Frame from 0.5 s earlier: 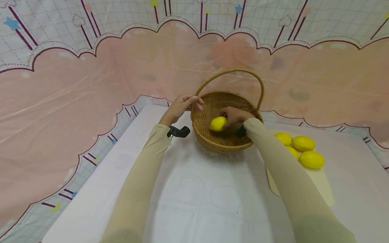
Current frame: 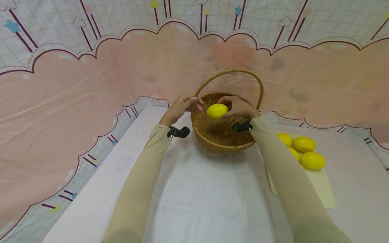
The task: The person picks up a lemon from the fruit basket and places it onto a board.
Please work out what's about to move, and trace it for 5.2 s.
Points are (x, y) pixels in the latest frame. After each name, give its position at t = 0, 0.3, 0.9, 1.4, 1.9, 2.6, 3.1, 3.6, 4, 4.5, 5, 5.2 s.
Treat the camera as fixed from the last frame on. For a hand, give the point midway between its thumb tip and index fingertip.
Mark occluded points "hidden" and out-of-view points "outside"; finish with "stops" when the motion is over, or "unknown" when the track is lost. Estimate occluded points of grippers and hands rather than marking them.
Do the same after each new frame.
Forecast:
yellow lemon: (217, 111) (219, 107) (240, 118) (271, 136) (301, 154) (321, 169) (324, 174) (320, 180) (322, 180) (321, 178) stops
right hand: (214, 111) (216, 107) (237, 119) (268, 137) (297, 154) (317, 168) (319, 175) (316, 179) (319, 179) (318, 177) stops

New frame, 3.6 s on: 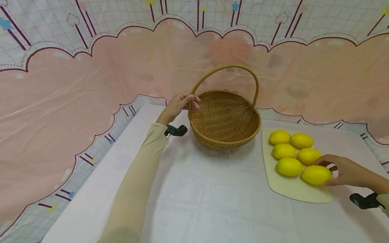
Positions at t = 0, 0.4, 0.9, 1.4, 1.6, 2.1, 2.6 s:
left hand: (193, 98) (193, 98) (191, 96) (192, 93) (192, 93) (194, 89) (200, 81)
right hand: (313, 175) (316, 174) (315, 173) (312, 171) (313, 171) (314, 161) (301, 129)

